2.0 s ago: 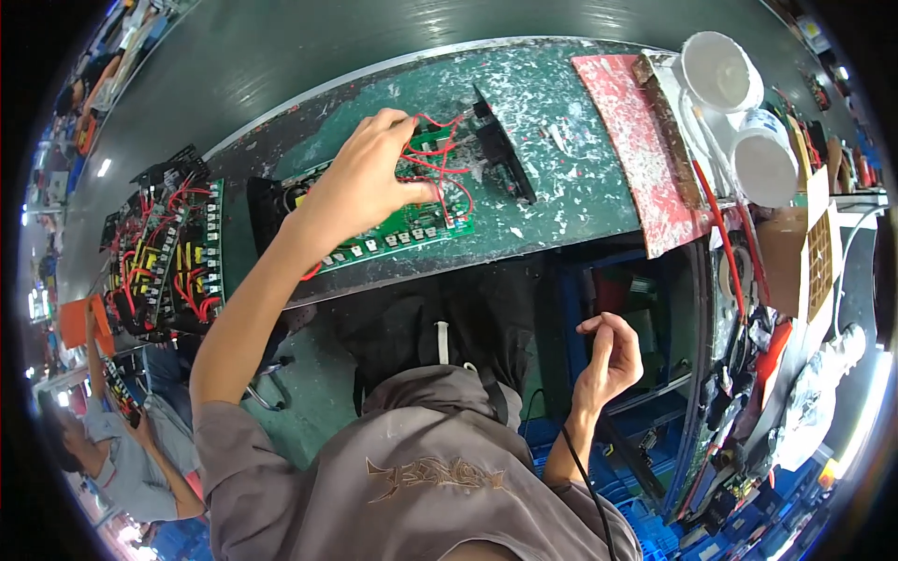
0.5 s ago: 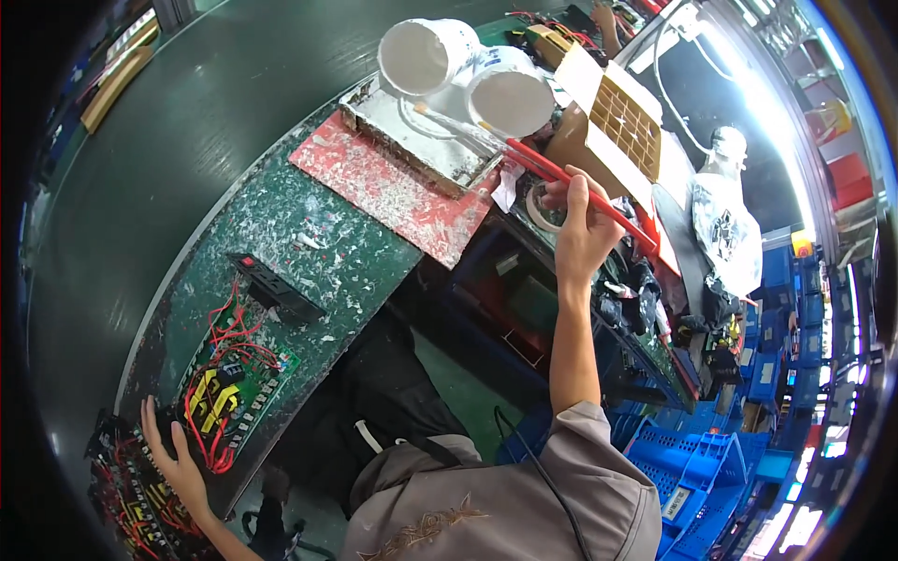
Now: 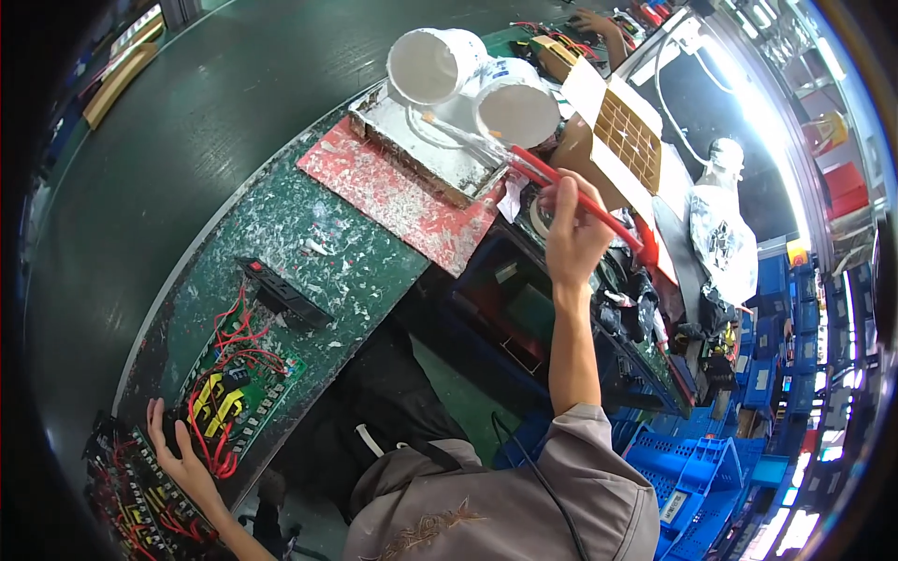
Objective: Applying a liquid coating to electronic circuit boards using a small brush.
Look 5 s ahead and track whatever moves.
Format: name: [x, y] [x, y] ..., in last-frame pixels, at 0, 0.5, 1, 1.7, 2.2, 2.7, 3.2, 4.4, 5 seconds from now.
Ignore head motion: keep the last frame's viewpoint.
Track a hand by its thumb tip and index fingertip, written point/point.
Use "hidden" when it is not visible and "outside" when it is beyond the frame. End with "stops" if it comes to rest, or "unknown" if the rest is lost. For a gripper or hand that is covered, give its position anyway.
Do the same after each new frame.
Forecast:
green circuit board with black vented end panel: [236, 386] [236, 386] [236, 386] [236, 386] [236, 386] [236, 386] [236, 386] [249, 368] [246, 381]
red brush with yellow bristles: [561, 185] [617, 272] [629, 290] [624, 288] [608, 302] [599, 298] [544, 191] [338, 336] [293, 400]
red brush stained with white paste: [498, 154] [498, 154] [505, 168] [499, 154] [366, 153] [313, 90] stops
left hand: [172, 421]/[153, 399] [487, 315]/[499, 315] [554, 180]/[557, 200] [562, 180]/[561, 193] [347, 166]/[335, 200] [269, 61]/[259, 63] [168, 304]/[168, 252] [200, 424]/[166, 404] [213, 460]/[158, 436]
right hand: [570, 183]/[563, 174] [649, 313]/[640, 285] [673, 354]/[662, 326] [671, 346]/[661, 320] [650, 347]/[639, 324] [623, 329]/[618, 311] [543, 194]/[540, 180] [410, 354]/[395, 332] [360, 445]/[337, 404]

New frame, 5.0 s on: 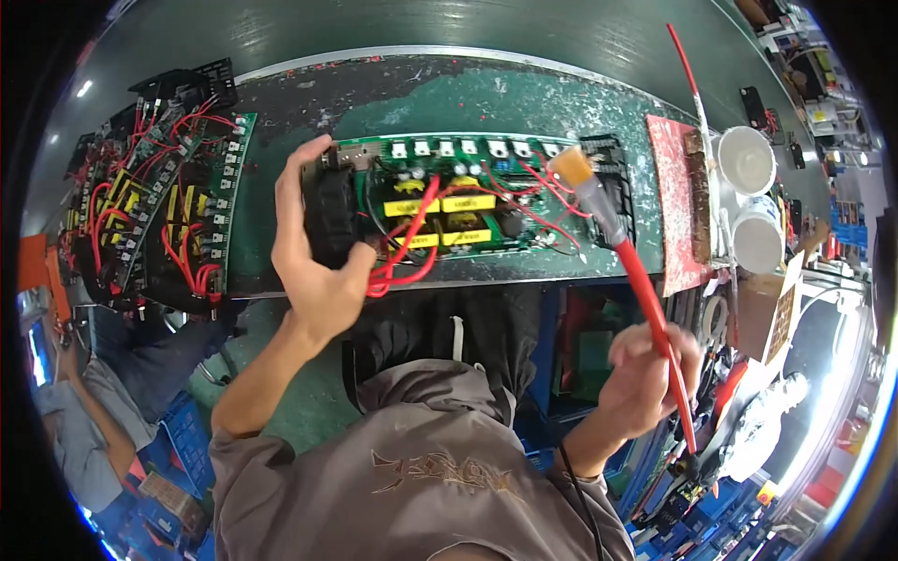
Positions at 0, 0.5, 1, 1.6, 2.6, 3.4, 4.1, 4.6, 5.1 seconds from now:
green circuit board with black vented end panel: [456, 199] [483, 214] [482, 212] [460, 217] [460, 208] [456, 202] [454, 188] [441, 188] [453, 201]
red brush with yellow bristles: [645, 292] [524, 337] [516, 338] [560, 317] [612, 310] [668, 297] [734, 326] [689, 316] [714, 321]
left hand: [356, 233]/[324, 145] [393, 244]/[343, 256] [396, 241]/[340, 246] [386, 241]/[329, 239] [373, 237]/[311, 236] [365, 241]/[304, 230] [360, 225]/[304, 215] [356, 235]/[296, 228] [359, 238]/[299, 246]
right hand: [664, 367]/[669, 325] [549, 436]/[564, 366] [531, 420]/[546, 373] [587, 409]/[598, 343] [628, 364]/[639, 321] [682, 332]/[682, 283] [745, 385]/[744, 341] [686, 314]/[686, 283] [720, 344]/[715, 301]

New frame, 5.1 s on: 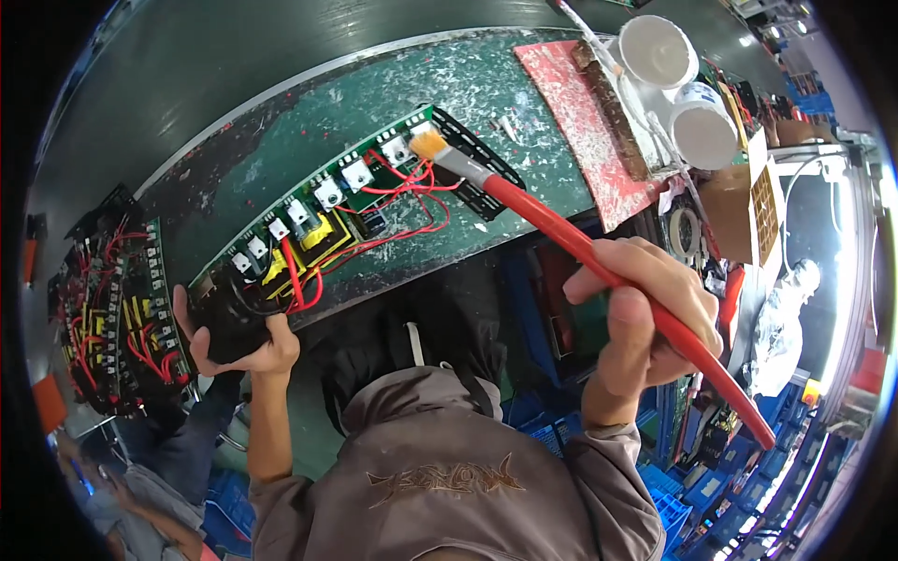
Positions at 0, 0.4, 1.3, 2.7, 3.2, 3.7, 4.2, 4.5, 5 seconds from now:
green circuit board with black vented end panel: [328, 224] [330, 205] [311, 174] [312, 195] [315, 196] [311, 192] [319, 188] [314, 193] [315, 197]
red brush with yellow bristles: [603, 262] [716, 229] [703, 205] [379, 321] [378, 326] [408, 313] [428, 312] [460, 298] [470, 279]
left hand: [254, 293]/[195, 324] [251, 286]/[187, 302] [229, 254]/[168, 210] [229, 197]/[217, 170] [230, 194]/[220, 168] [229, 195]/[217, 170] [223, 211]/[220, 203] [226, 202]/[215, 168] [224, 206]/[212, 173]
right hand: [619, 295]/[603, 233] [722, 269]/[715, 229] [693, 185]/[686, 176] [348, 307]/[323, 289] [346, 310]/[316, 291] [373, 292]/[347, 275] [386, 286]/[354, 275] [427, 280]/[397, 257] [434, 266]/[408, 242]

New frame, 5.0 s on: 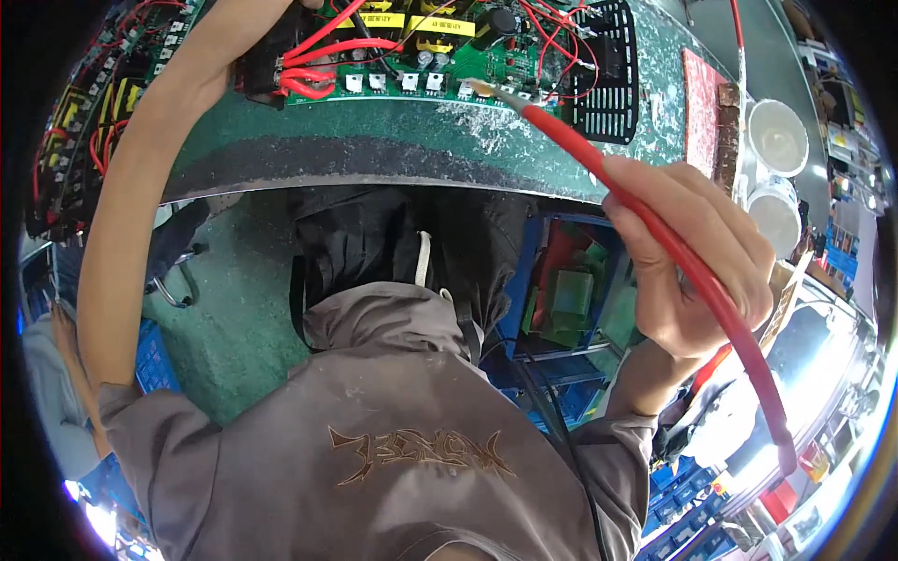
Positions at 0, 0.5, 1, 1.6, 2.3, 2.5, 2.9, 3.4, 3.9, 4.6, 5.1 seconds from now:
green circuit board with black vented end panel: [435, 42] [445, 48] [468, 32] [452, 38] [436, 25] [453, 29] [447, 34] [441, 34] [414, 37] [454, 6] hidden
red brush with yellow bristles: [666, 241] [672, 251] [714, 276] [775, 268] [652, 264] [655, 258] [679, 248] [644, 255] [609, 256] [674, 281] [716, 312]
left hand: outside outside outside [272, 1]/outside outside outside outside outside outside outside unknown
right hand: [615, 200]/[619, 157] [609, 191]/[613, 157] [667, 240]/[691, 201] [775, 251]/[769, 247] [637, 253]/[639, 214] [612, 218]/[612, 180] [639, 203]/[641, 167] [589, 201]/[593, 167] [565, 212]/[574, 170] [673, 325]/[682, 278] [725, 354]/[725, 319]

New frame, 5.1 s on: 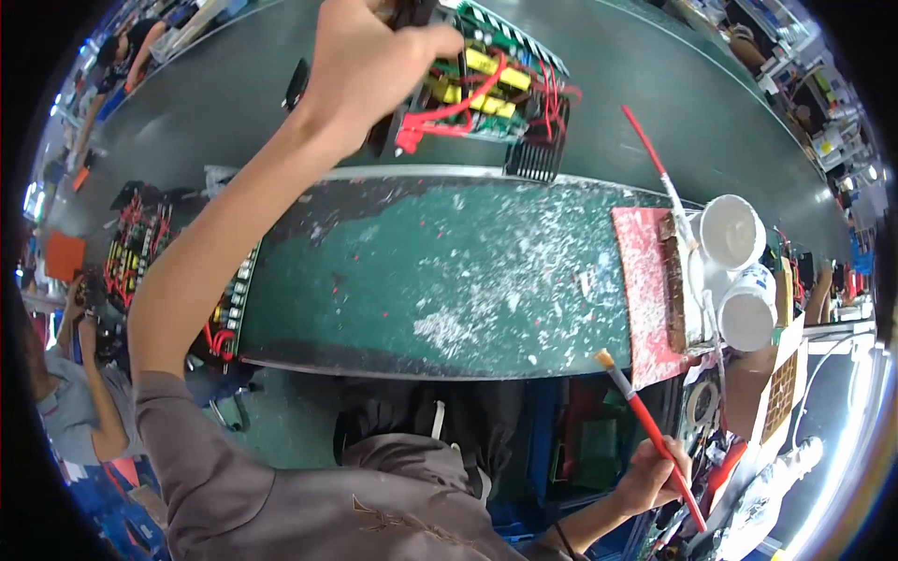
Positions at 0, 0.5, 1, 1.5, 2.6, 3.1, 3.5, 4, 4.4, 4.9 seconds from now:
green circuit board with black vented end panel: [477, 87] [503, 68] [336, 66] stops
red brush with yellow bristles: [655, 435] [658, 409] [613, 367] [618, 394] [641, 421] [656, 435] [655, 447] [655, 437] [644, 441] [641, 426]
red brush stained with white paste: [664, 177] [664, 177] [664, 177] [664, 177] [664, 177] [664, 177] [645, 186] [692, 216] [679, 223] [679, 223]
green circuit board with loose red wire: [299, 87] [299, 87] [299, 87] [298, 98] [260, 175] [358, 265] [358, 265] [358, 265] [358, 265] [360, 257]
left hand: [459, 31]/outside [469, 45]/[441, 52] [267, 65]/[242, 61] [245, 94]/[251, 98] [188, 152]/[179, 149] [348, 144]/[351, 130] [579, 163]/[582, 151] [646, 192]/[642, 184] [569, 197]/[569, 169] [302, 224]/[285, 179]
right hand: [666, 467]/[669, 437] [669, 420]/[664, 402] [632, 388]/[626, 368] [614, 400]/[614, 378] [649, 444]/[648, 420] [662, 457]/[661, 436] [658, 465]/[658, 450] [657, 453]/[657, 438] [654, 468]/[652, 450] [656, 461]/[652, 434]

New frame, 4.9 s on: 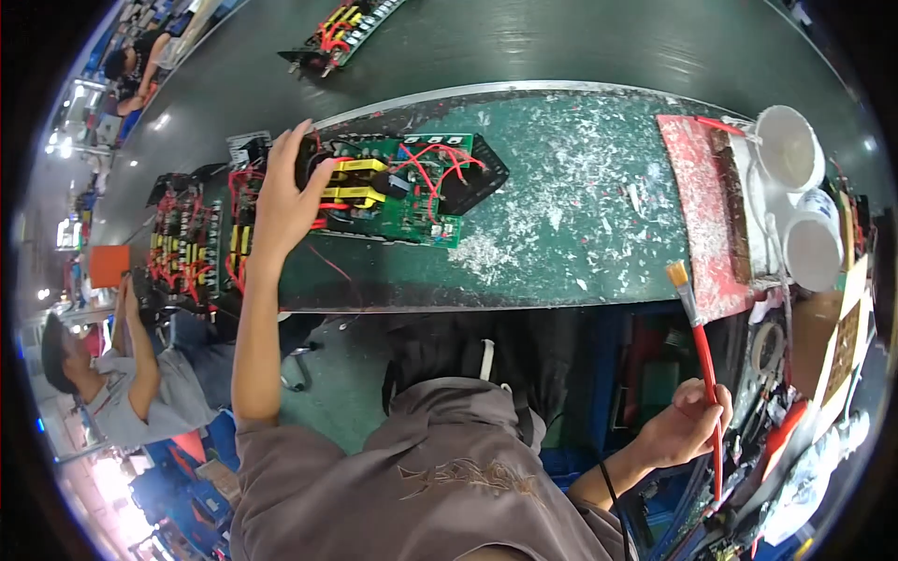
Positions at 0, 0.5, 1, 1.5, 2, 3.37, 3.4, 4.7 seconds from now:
red brush with yellow bristles: [706, 367] [704, 384] [698, 394] [681, 393] [672, 395] [662, 392] [660, 393] [666, 388]
green circuit board with loose red wire: [393, 188] [414, 196] [443, 212] [451, 223] [469, 205] stops
left hand: [328, 162]/[306, 124] [321, 159]/[327, 148] [348, 164]/[356, 141] [343, 201]/[360, 194] [409, 238]/[388, 152] [448, 256]/[444, 169] [450, 258]/[444, 170] [459, 246]/[431, 147]
right hand: [719, 413]/[717, 379] [720, 425]/[715, 389] [711, 439]/[708, 402] [697, 435]/[688, 397] [687, 455]/[683, 411] [682, 442]/[675, 402] [682, 442]/[675, 402] [685, 427]/[678, 392]

